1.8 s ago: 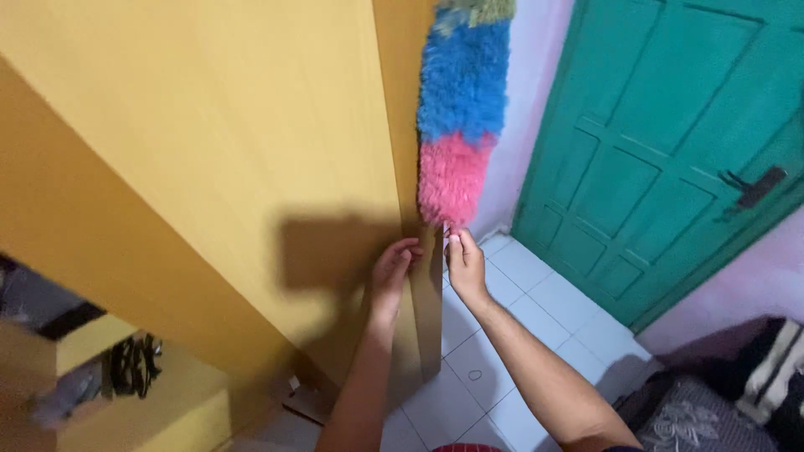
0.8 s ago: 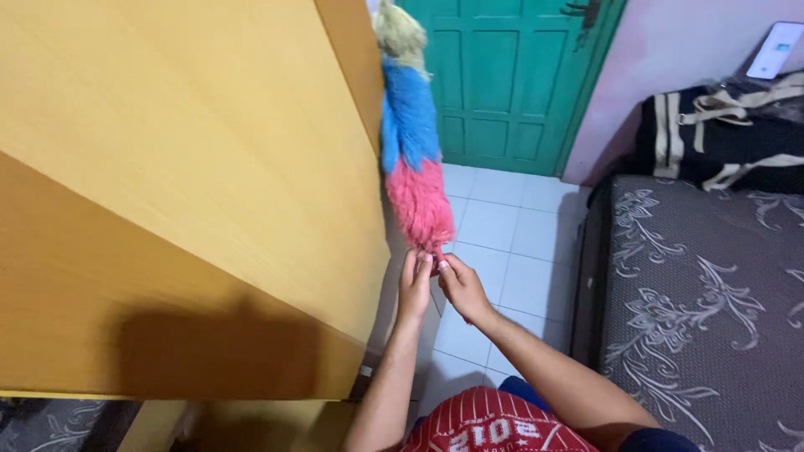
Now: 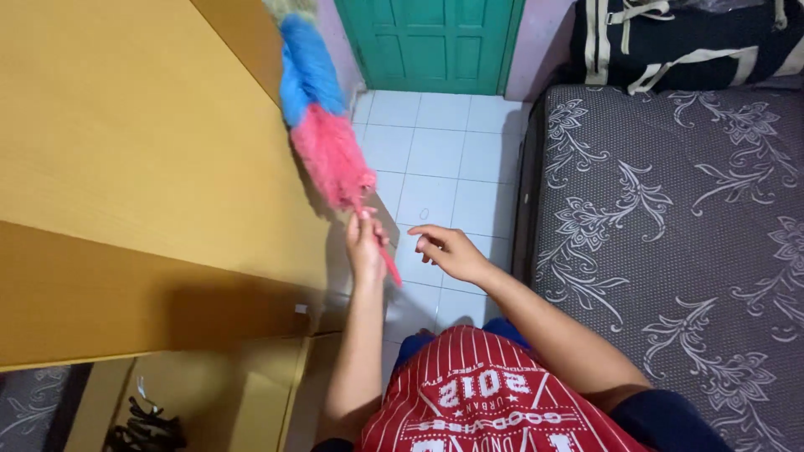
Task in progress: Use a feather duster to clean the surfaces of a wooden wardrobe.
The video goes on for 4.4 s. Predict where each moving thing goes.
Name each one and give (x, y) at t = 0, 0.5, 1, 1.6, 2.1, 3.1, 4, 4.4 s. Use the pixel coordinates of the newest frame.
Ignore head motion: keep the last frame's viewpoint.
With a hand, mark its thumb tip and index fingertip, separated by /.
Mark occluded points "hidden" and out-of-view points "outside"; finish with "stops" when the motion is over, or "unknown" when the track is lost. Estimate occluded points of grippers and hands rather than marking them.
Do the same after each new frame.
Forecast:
pink, blue and yellow feather duster: (327, 144) (357, 213) (316, 187) (302, 197) (279, 191) (320, 192) (349, 236) (267, 160)
left hand: (364, 212)/(375, 211) (364, 262)/(375, 264) (328, 268)/(336, 260) (314, 286)/(324, 288) (303, 293)/(315, 294) (338, 275)/(350, 275) (350, 277)/(358, 278) (307, 275)/(321, 275)
right hand: (420, 243)/(407, 233) (445, 227)/(434, 222) (419, 245)/(409, 237) (418, 290)/(423, 261) (417, 287)/(419, 256) (449, 273)/(447, 245) (445, 262)/(439, 240) (444, 260)/(437, 242)

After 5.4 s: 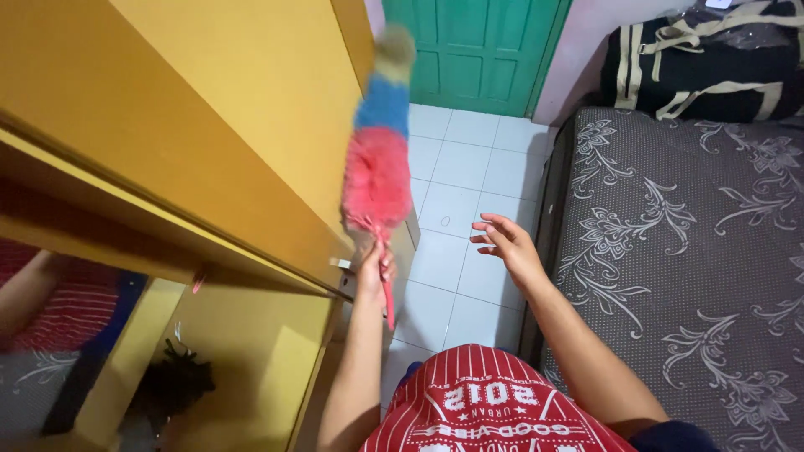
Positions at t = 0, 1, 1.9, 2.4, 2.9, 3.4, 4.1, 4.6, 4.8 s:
pink, blue and yellow feather duster: (378, 163) (391, 202) (375, 135) (392, 209) (373, 145) (377, 151) (388, 187) (386, 192) (390, 206)
left hand: (376, 239)/(386, 242) (387, 248)/(395, 255) (379, 228)/(389, 229) (388, 250)/(395, 255) (373, 224)/(383, 230) (377, 232)/(387, 240) (385, 245)/(392, 255) (379, 247)/(386, 255) (387, 254)/(391, 264)

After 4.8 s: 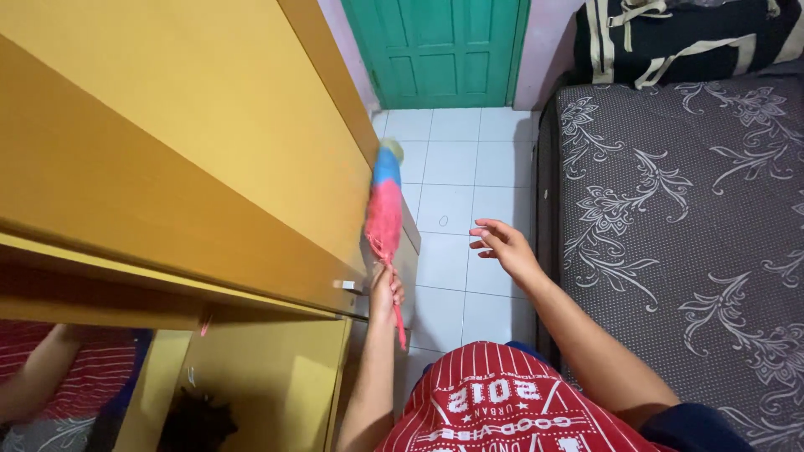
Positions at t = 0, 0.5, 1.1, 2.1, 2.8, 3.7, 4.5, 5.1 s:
pink, blue and yellow feather duster: (384, 216) (372, 184) (343, 146) (356, 171) (347, 151) (341, 154) (352, 160) (378, 195)
left hand: (389, 265)/(395, 274) (377, 251)/(387, 259) (363, 239)/(377, 243) (362, 247)/(373, 252) (362, 247)/(371, 255) (364, 245)/(376, 257) (377, 249)/(387, 265) (388, 252)/(395, 265)

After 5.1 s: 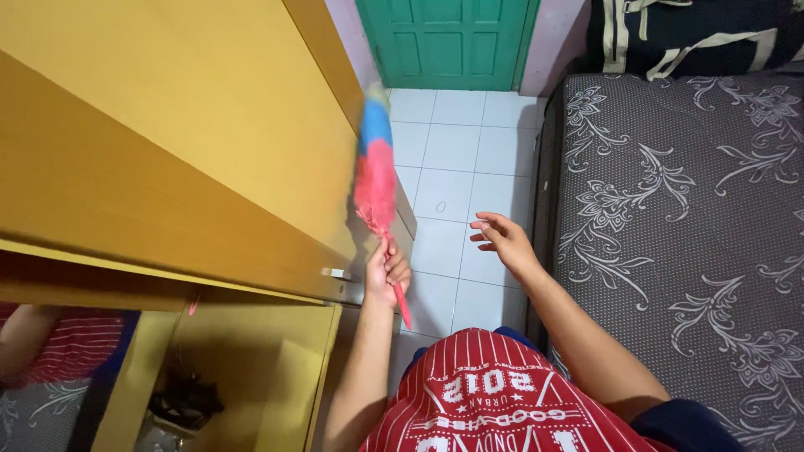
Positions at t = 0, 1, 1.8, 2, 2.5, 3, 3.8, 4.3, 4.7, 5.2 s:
pink, blue and yellow feather duster: (376, 180) (346, 147) (348, 150) (370, 188) (375, 155) (385, 131) (423, 51) outside outside outside
left hand: (383, 239)/(389, 253) (367, 236)/(376, 251) (361, 236)/(369, 250) (372, 250)/(379, 262) (385, 220)/(395, 231) (410, 200)/(423, 203) (439, 114)/(448, 112) (435, 77)/(443, 79) (417, 39)/(424, 42) (420, 25)/(426, 26)
right hand: (483, 225)/(477, 215) (482, 221)/(475, 211) (465, 242)/(461, 232) (470, 254)/(465, 244) (472, 204)/(465, 197) (473, 191)/(464, 194) (485, 131)/(475, 132) (522, 77)/(515, 79) (513, 33)/(508, 36) outside/(488, 3)

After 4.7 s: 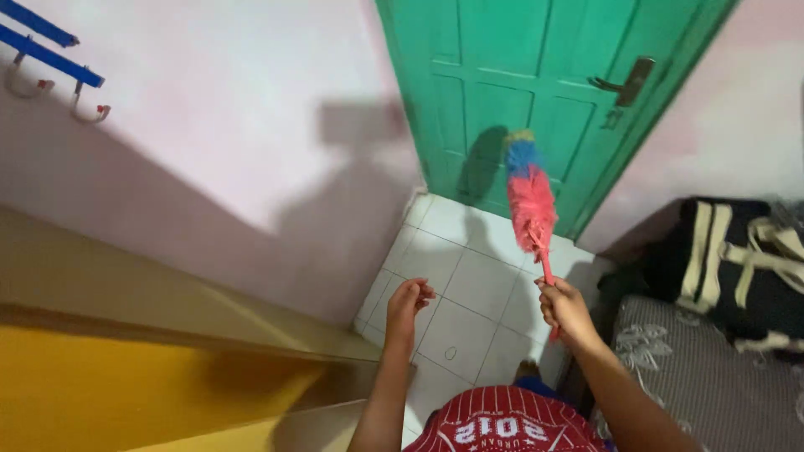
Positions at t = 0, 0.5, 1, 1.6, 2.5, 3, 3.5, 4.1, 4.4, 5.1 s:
pink, blue and yellow feather duster: (531, 207) (490, 167) (469, 109) (354, 155) (347, 212) (374, 272) (305, 270) (320, 252) (291, 278) (305, 304)
left hand: (413, 286)/(425, 283) (430, 251)/(439, 247) (435, 161)/(445, 163) (369, 183)/(374, 179) (431, 277)/(426, 273) (475, 331)/(466, 325) (513, 364)/(499, 360) (440, 302)/(432, 298) (437, 293)/(428, 291) (461, 299)/(450, 299)
right hand: (543, 287)/(537, 285) (527, 225)/(524, 231) (523, 166)/(512, 173) (441, 157)/(433, 162) (420, 194)/(422, 206) (429, 259)/(434, 271) (397, 267)/(397, 281) (384, 245)/(393, 251) (367, 246)/(371, 256) (359, 261)/(364, 269)

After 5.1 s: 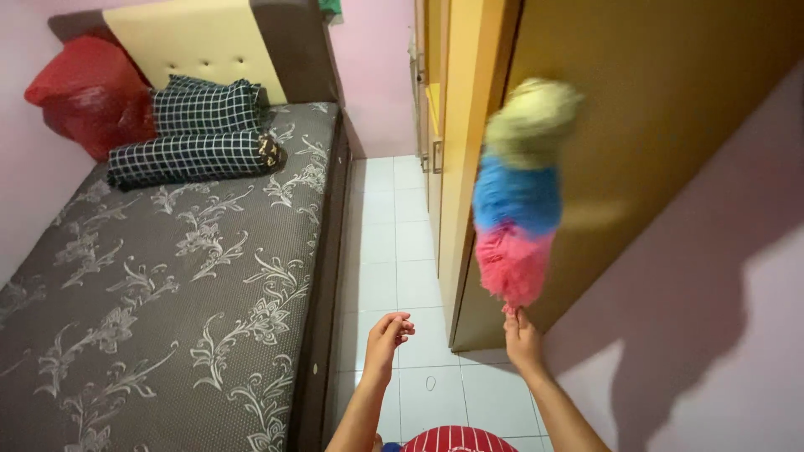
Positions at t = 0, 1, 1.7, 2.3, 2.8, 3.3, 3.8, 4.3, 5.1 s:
pink, blue and yellow feather duster: (515, 242) (523, 258) (524, 259) (511, 262) (509, 284) (523, 296) (515, 238) (524, 220) (601, 193)
left hand: (398, 317)/(409, 317) (405, 293)/(415, 296) (391, 283)/(401, 286) (373, 287)/(383, 290) (357, 294)/(368, 298) (372, 307)/(384, 310) (404, 325)/(416, 328) (415, 324)/(427, 325) (421, 333)/(433, 332)
right hand: (512, 310)/(505, 312) (514, 318)/(509, 319) (490, 315)/(483, 316) (466, 322)/(459, 324) (459, 336)/(450, 340) (477, 354)/(467, 358) (490, 340)/(485, 340) (514, 321)/(510, 322) (553, 295)/(541, 297)

